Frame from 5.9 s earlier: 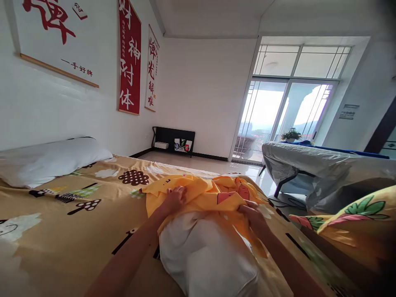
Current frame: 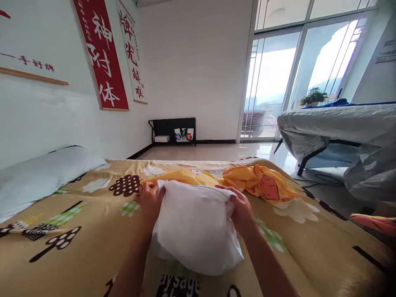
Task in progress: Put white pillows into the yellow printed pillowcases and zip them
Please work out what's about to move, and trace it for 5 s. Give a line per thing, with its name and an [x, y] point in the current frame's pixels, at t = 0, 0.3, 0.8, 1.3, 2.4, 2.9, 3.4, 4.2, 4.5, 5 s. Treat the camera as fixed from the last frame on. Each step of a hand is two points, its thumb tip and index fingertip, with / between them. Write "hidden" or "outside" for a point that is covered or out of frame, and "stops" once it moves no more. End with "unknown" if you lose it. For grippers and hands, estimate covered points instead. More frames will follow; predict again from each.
white pillow: [196, 227] [202, 237] [197, 260] [194, 259] [198, 254] [192, 261] [190, 267] [193, 268] stops
left hand: [165, 187]/[163, 194] [163, 194]/[162, 190] [217, 246]/[211, 238] unknown
right hand: [224, 194]/[221, 195] [233, 200]/[230, 205] [206, 221]/[204, 223] [216, 235]/[208, 206] [219, 204]/[217, 206] [205, 212]/[204, 217] [201, 220]/[197, 224] [198, 231]/[198, 234] [199, 229]/[202, 236] [197, 250]/[203, 242]

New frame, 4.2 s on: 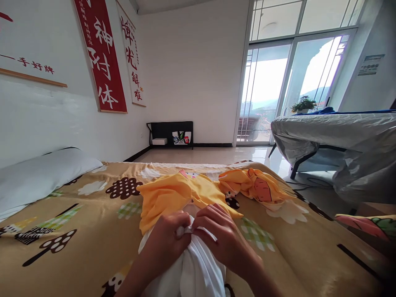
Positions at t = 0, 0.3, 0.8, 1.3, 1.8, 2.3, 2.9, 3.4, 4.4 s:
white pillow: [189, 262] [189, 262] [190, 261] [188, 261] [189, 261] [191, 261] [186, 256] [182, 251] [187, 246]
left hand: [187, 234]/[187, 237] [187, 232]/[186, 236] [180, 240]/[188, 236] [183, 242]/[185, 239] [194, 232]/[191, 244] [194, 231]/[190, 243] [173, 200]/[171, 220] [181, 200]/[178, 200] [179, 198]/[176, 199]
right hand: [194, 228]/[194, 231] [195, 226]/[197, 233] [193, 246]/[199, 239] [200, 240]/[198, 231] [195, 238]/[201, 243] [199, 239]/[201, 244] [184, 218]/[192, 227] [183, 236]/[183, 220] [176, 250]/[167, 231]

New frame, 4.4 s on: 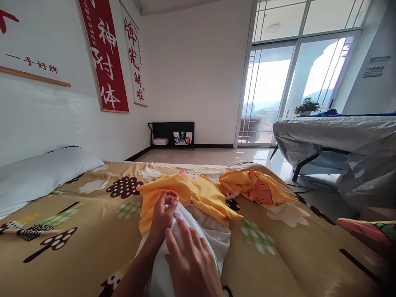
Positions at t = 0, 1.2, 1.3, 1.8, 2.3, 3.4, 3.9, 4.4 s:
white pillow: [186, 246] [182, 250] [182, 250] [183, 248] [184, 247] [181, 249] [182, 250] [184, 255]
left hand: [179, 198]/[176, 198] [175, 218]/[177, 204] [174, 213]/[177, 206] [175, 206]/[179, 205] [176, 205]/[176, 206] [171, 205]/[165, 216] [173, 209]/[175, 208] [173, 198]/[165, 211]
right hand: [174, 250]/[166, 231] [196, 236]/[181, 229] [196, 236]/[181, 229] [198, 232]/[184, 225] [200, 230]/[185, 219] [196, 233]/[182, 222] [191, 237]/[176, 230] [186, 226]/[170, 223]

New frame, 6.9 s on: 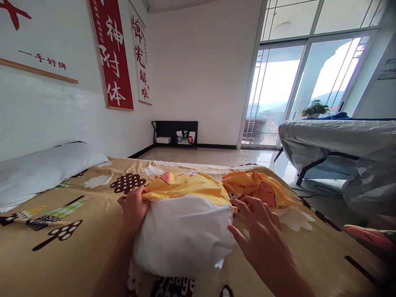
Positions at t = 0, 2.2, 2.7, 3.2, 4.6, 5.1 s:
white pillow: [184, 233] [177, 228] [168, 229] [154, 231] [128, 223] [153, 211]
yellow printed pillowcase: [187, 186] [177, 193] [169, 219] [172, 196] [168, 188] [163, 176]
left hand: [144, 198]/[147, 195] [163, 205]/[168, 202] [188, 262]/[194, 259] [189, 233]/[193, 225] [164, 215]/[168, 207] [123, 201]/[123, 196]
right hand: [232, 225]/[228, 210] [179, 265]/[173, 260] unknown

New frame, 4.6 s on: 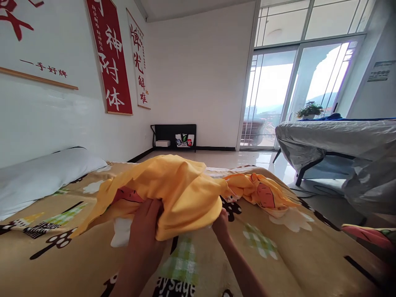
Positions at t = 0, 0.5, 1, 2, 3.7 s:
white pillow: [127, 227] [152, 214] [161, 217] [175, 209] [167, 227]
yellow printed pillowcase: [167, 191] [161, 179] [181, 183] [158, 194] [221, 285]
left hand: [162, 218]/[166, 210] [122, 205]/[122, 200] [140, 202]/[140, 199] unknown
right hand: [209, 207]/[210, 216] [204, 214]/[200, 220] [210, 230]/[208, 226] [194, 201]/[193, 199] [252, 197]/[255, 194]

